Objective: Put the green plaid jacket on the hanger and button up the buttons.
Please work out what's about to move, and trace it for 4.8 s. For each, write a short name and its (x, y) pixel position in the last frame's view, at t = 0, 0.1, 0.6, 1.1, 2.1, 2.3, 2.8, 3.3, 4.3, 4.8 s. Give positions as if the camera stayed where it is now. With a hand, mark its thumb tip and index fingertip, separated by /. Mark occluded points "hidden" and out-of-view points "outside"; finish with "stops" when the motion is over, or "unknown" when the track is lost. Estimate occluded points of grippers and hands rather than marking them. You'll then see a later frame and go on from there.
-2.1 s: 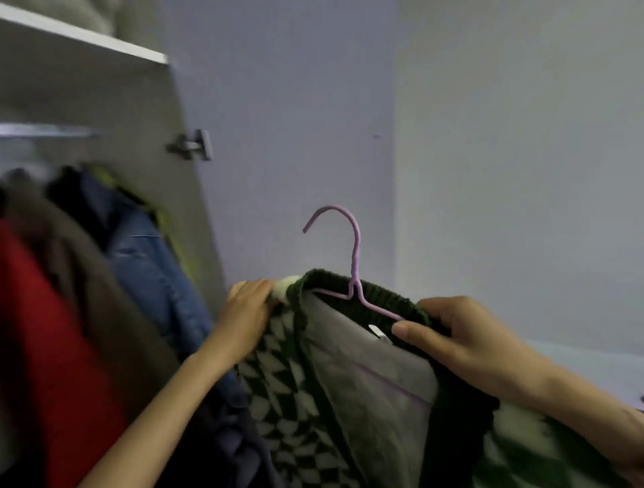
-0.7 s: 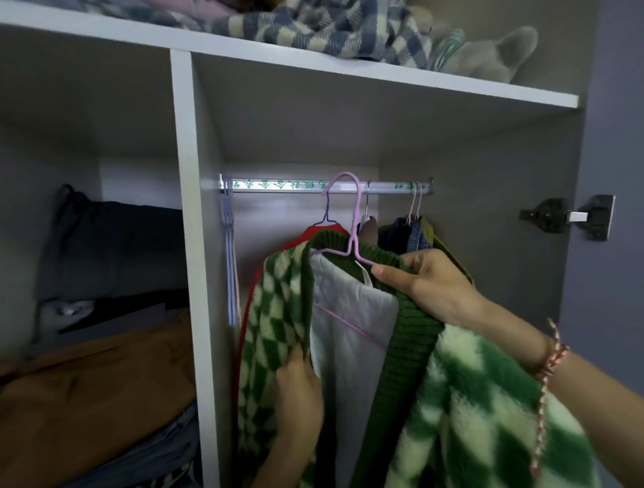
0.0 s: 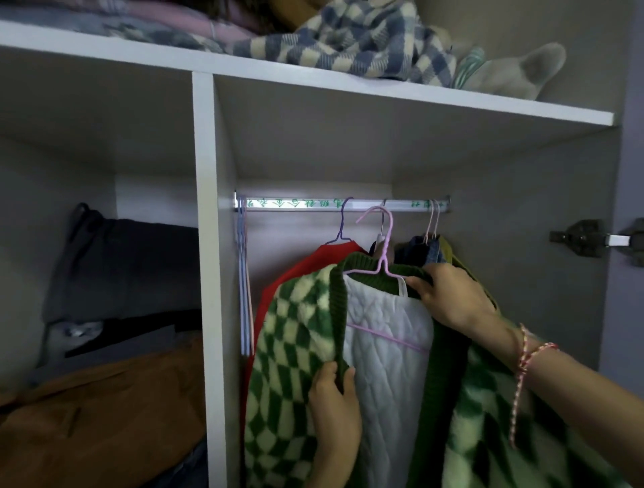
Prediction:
green checkered fleece jacket: (387, 387) (385, 371) (375, 300) (385, 333) (400, 398) (398, 398) (401, 398) stops
lilac plastic hanger: (383, 266) (375, 252) (353, 216) (361, 225) (363, 235) stops
left hand: (349, 366)/(353, 379) (348, 347)/(350, 362) (337, 286)/(336, 295) (338, 338)/(325, 322) (347, 410)/(351, 424) (354, 411)/(358, 411) (365, 401)/(375, 406) (372, 402)/(374, 409) (387, 423)/(365, 399) (361, 405)/(363, 427)
right hand: (406, 273)/(423, 290) (399, 255)/(410, 267) (374, 209)/(385, 210) (382, 229)/(393, 226) (391, 407)/(399, 413) (381, 409)/(387, 410) (383, 402)/(380, 399) (376, 395)/(384, 397) (394, 401)/(397, 392) (388, 402)/(389, 397)

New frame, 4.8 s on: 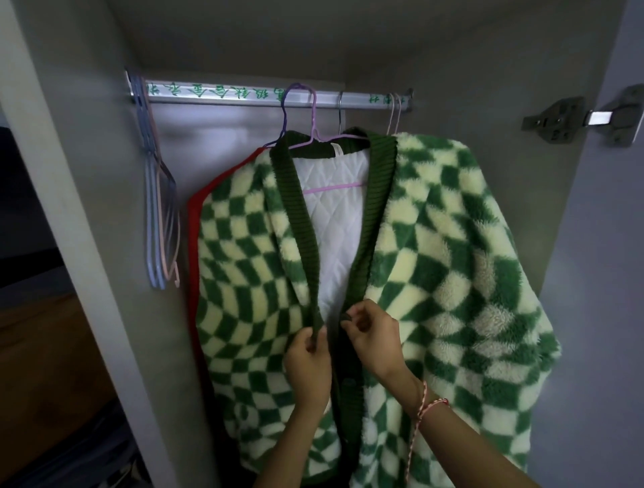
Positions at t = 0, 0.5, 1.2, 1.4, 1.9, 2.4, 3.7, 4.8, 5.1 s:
left hand: (320, 329)/(323, 349) (323, 330)/(330, 331) (327, 332)/(332, 334) (327, 339)/(333, 333) (330, 322)/(334, 322) (329, 319)/(332, 324) (328, 369)/(329, 368) (322, 417)/(334, 413) (334, 415)/(331, 411)
right hand: (348, 322)/(348, 318) (336, 319)/(332, 321) (337, 313)/(342, 315) (344, 316)/(339, 319) (351, 313)/(349, 317) (343, 315)/(345, 319) (351, 373)/(347, 374) (341, 413)/(343, 411) (347, 411)/(341, 413)

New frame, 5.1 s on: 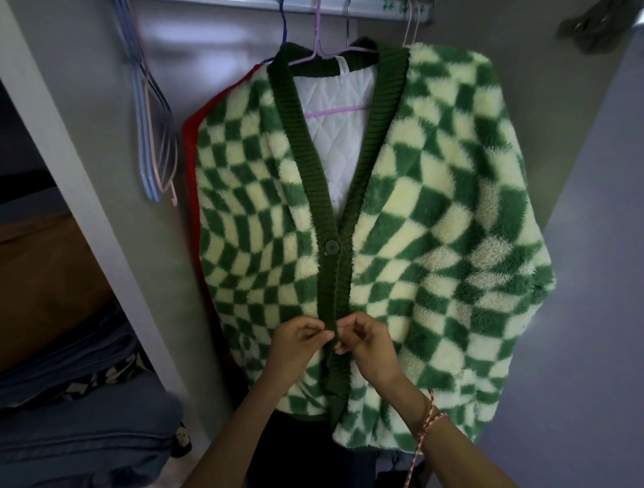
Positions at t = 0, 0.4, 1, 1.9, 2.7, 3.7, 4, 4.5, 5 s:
left hand: (330, 333)/(327, 328) (332, 327)/(330, 336) (323, 315)/(324, 322) (356, 375)/(322, 334) (289, 399)/(298, 416) (320, 425)/(322, 428) (317, 428)/(322, 436) (300, 408)/(302, 423) (302, 408)/(304, 427)
right hand: (341, 330)/(336, 331) (339, 315)/(341, 331) (324, 373)/(342, 352) (374, 387)/(381, 385) (327, 402)/(321, 399) (330, 421)/(323, 419) (318, 411)/(325, 422) (348, 416)/(346, 426) (318, 467)/(323, 462)

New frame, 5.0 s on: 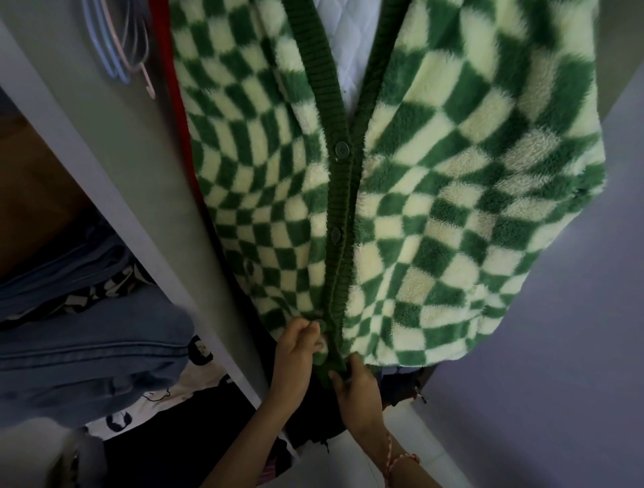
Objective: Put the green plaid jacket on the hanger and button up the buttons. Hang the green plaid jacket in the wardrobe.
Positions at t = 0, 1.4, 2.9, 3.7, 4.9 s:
green checkered fleece jacket: (370, 166) (384, 129) (248, 131) (232, 185) (286, 161)
left hand: (314, 321)/(316, 338) (370, 35)/(325, 27) outside (288, 225)/(268, 188) (307, 35)/outside
right hand: (330, 371)/(335, 367) outside (242, 6)/(218, 14) (371, 174)/(361, 163) outside

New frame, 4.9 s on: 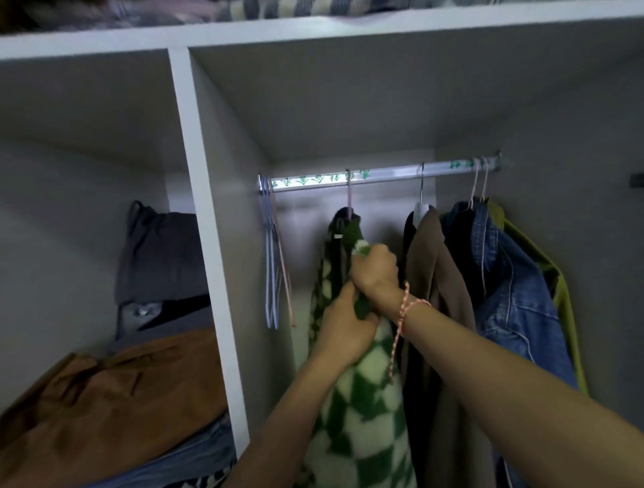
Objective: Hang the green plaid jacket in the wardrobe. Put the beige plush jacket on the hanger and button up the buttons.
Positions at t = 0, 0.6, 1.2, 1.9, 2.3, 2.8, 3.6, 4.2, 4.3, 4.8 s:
green checkered fleece jacket: (357, 382) (417, 340) (389, 364) (387, 354) (388, 354) (388, 354) hidden hidden hidden hidden
lilac plastic hanger: (350, 215) (413, 196) (385, 203) (385, 203) (385, 203) hidden hidden hidden hidden hidden
thin pale pink wire hanger: (284, 262) (284, 262) (279, 296) (310, 225) (410, 312) hidden hidden hidden hidden hidden
left hand: (376, 308)/(371, 280) (349, 319)/(347, 295) (329, 351)/(329, 320) (327, 339)/(325, 316) (419, 357)/(441, 366) unknown
right hand: (360, 252)/(363, 255) (424, 244)/(424, 217) (267, 275)/(267, 281) (344, 237)/(333, 255) (499, 356)/(482, 351) unknown

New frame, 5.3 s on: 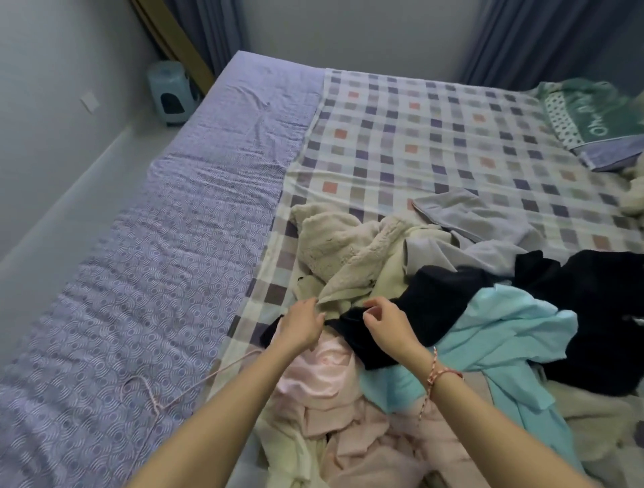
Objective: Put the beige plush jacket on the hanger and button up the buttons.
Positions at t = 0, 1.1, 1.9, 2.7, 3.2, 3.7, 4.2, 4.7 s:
thin pale pink wire hanger: (181, 418) (181, 418) (181, 418) (181, 418) (181, 418) (181, 418) (183, 423) (197, 368)
beige plush jacket: (354, 257) (330, 222) (540, 325) hidden outside outside (265, 462) outside
left hand: (323, 310)/(313, 294) outside unknown
right hand: (368, 313)/(362, 304) (542, 127)/(530, 116) unknown

